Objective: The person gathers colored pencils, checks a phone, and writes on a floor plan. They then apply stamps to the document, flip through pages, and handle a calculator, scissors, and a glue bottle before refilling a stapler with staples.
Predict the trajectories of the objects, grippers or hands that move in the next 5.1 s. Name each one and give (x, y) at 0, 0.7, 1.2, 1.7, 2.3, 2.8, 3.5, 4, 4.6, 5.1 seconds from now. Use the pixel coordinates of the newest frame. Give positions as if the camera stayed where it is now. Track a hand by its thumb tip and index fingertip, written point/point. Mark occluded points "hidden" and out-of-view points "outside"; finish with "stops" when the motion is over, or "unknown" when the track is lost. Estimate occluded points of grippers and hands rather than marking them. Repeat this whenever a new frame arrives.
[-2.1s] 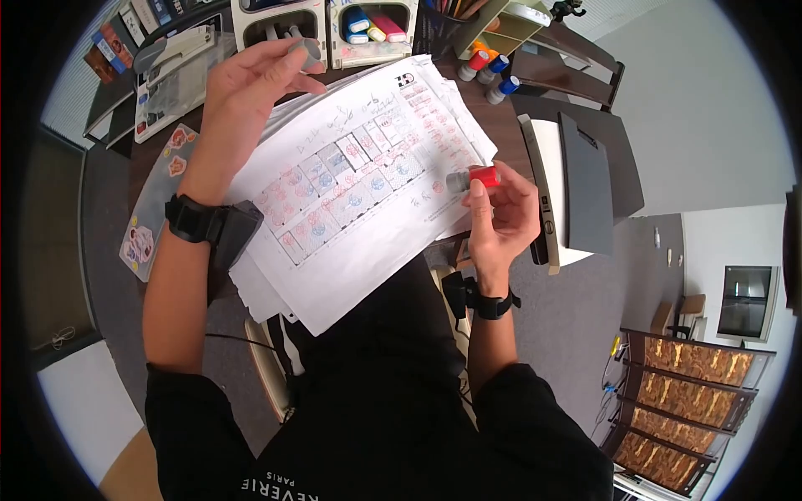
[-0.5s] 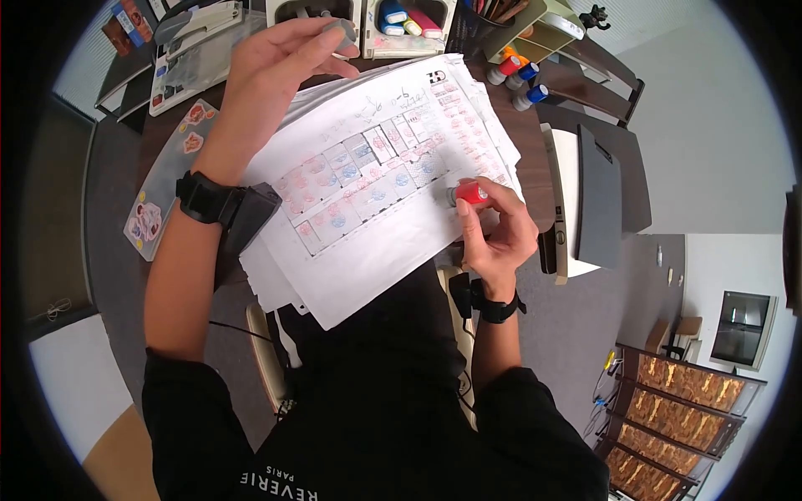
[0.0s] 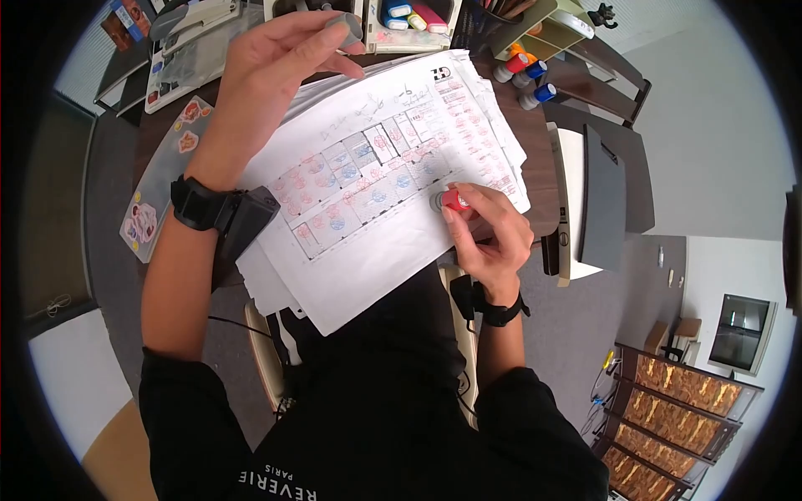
red stamp with gray base: (450, 200) (543, 172) (451, 182) (433, 187) (430, 189) (302, 76) (289, 60) (276, 82) stops
gray stamp cap: (347, 29) (354, 47) (392, 119) (409, 162) (416, 168) (299, 39) (277, 40) (270, 60) stops
left hand: (316, 35)/(342, 19) (338, 46)/(367, 39) (391, 137)/(412, 99) (408, 188)/(431, 142) (415, 189)/(441, 150) (320, 40)/(320, 15) (297, 41)/(284, 26) (282, 65)/(271, 46) (274, 24)/(249, 26) outside/(249, 6)
right hand: (447, 207)/(464, 190) (563, 189)/(569, 176) (473, 195)/(504, 179) (454, 199)/(479, 176) (438, 209)/(472, 176) (509, 193)/(503, 180) (499, 191)/(490, 181) (499, 191)/(489, 180) (497, 190)/(488, 181) (524, 214)/(510, 209)

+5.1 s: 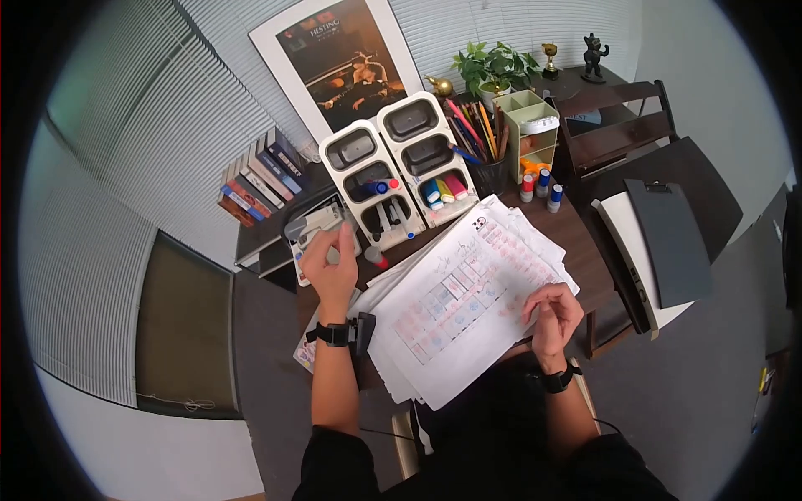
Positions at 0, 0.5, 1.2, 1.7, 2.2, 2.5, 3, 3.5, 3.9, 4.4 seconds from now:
blue colored pencil: (466, 155) (466, 155) (466, 155) (466, 155) (466, 155) (470, 157) (458, 153) (526, 311) (512, 299) (515, 308)
left hand: (347, 228)/(346, 235) (361, 223)/(361, 218) (431, 178)/(434, 172) (450, 152)/(457, 135) (459, 155)/(464, 145) (456, 158)/(460, 149) (432, 145)/(426, 138) (460, 312)/(460, 298) (435, 357)/(462, 311) (442, 346)/(462, 295)
right hand: (546, 299)/(535, 300) (546, 296)/(533, 304) (543, 301)/(531, 306) (544, 296)/(531, 305) (543, 300)/(531, 307) (539, 297)/(526, 306) (540, 295)/(528, 300) (488, 312)/(481, 298) (495, 295)/(486, 313) (467, 326)/(471, 315)

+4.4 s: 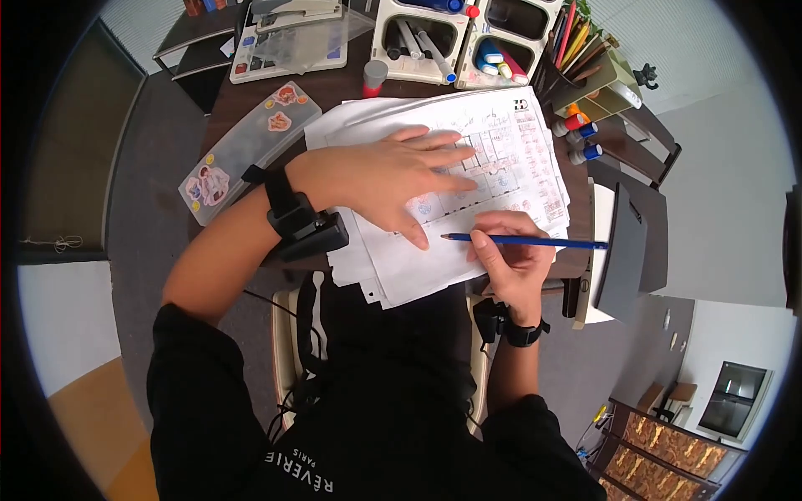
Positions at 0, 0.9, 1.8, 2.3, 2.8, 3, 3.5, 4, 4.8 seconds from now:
left hand: (411, 243)/(469, 190) (396, 251)/(457, 204) stops
right hand: (472, 236)/(484, 224) (469, 232)/(474, 226) (476, 235)/(482, 229) (465, 241)/(474, 232) (464, 240)/(471, 234) (467, 238)/(474, 230) (465, 238)/(470, 233) stops

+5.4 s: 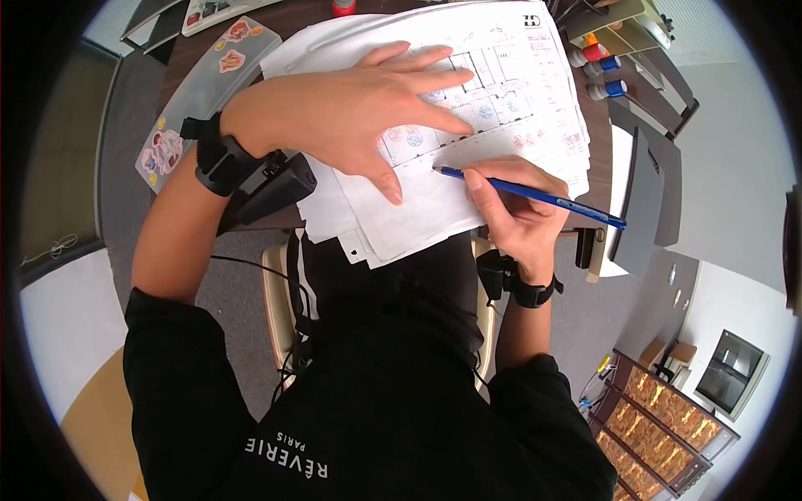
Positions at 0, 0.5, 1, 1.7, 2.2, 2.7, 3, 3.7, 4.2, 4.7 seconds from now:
blue colored pencil: (531, 193) (526, 199) (531, 199) (531, 199) (532, 200) (535, 198) (537, 199) (560, 181) (546, 186) (540, 187)
right hand: (466, 178)/(472, 174) (462, 183)/(470, 179) (466, 182)/(472, 178) (467, 185)/(474, 180) (468, 181)/(476, 178) (469, 183)/(475, 179) (470, 184)/(478, 182) (493, 166)/(500, 159) (480, 173)/(487, 166) (474, 173)/(479, 167)

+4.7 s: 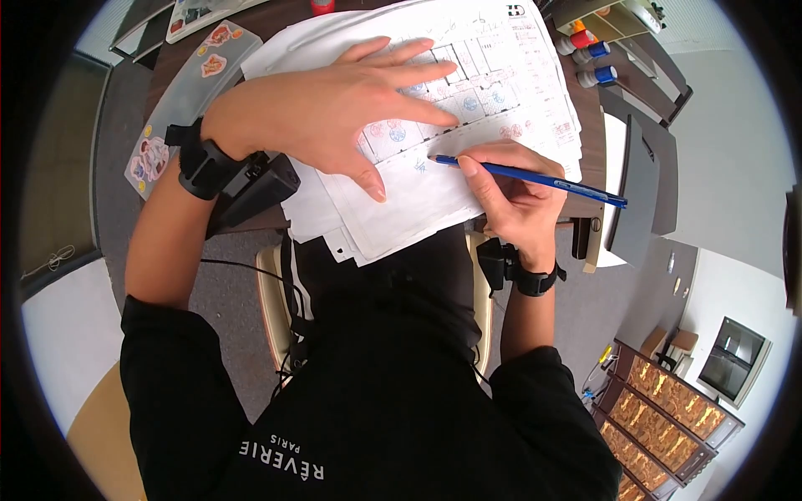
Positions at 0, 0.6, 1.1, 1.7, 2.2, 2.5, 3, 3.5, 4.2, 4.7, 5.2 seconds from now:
blue colored pencil: (529, 177) (533, 174) (535, 177) (534, 176) (534, 178) (537, 178) (538, 175) (541, 175) (558, 176) (559, 163) (565, 173)
right hand: (460, 165)/(465, 158) (464, 160)/(468, 153) (466, 163)/(470, 158) (466, 164)/(471, 157) (463, 169)/(469, 162) (467, 170)/(474, 165) (467, 167)/(472, 161) (469, 166)/(475, 162) (524, 141)/(526, 124) (517, 142)/(516, 129) (507, 150)/(506, 135)

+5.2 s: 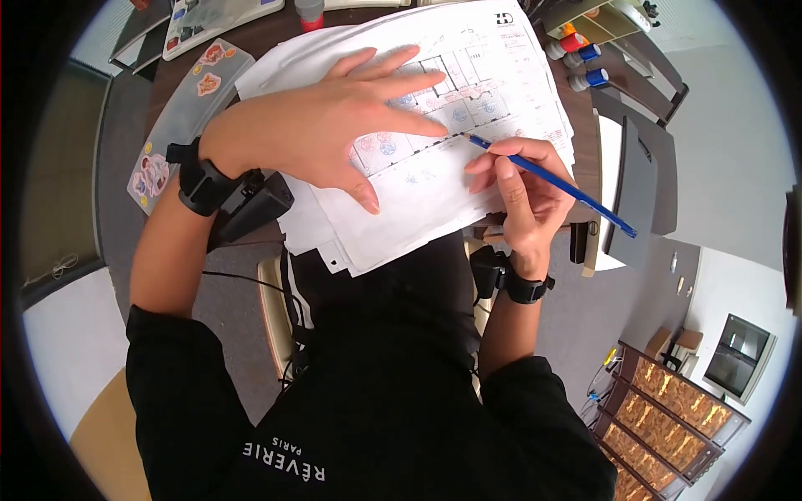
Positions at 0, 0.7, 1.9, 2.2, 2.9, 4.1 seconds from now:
blue colored pencil: (553, 180) (545, 160) (555, 162) (552, 166) (546, 181) (498, 186)
left hand: (355, 202)/(437, 139) (355, 203)/(436, 137) (368, 183)/(411, 154) (375, 174)/(407, 154) (360, 193)/(416, 155) (355, 197)/(423, 151)
right hand: (494, 159)/(493, 145) (488, 154)/(491, 142) (481, 160)/(493, 155) (483, 159)/(490, 150) (478, 170)/(492, 161) (424, 191)/(430, 184)

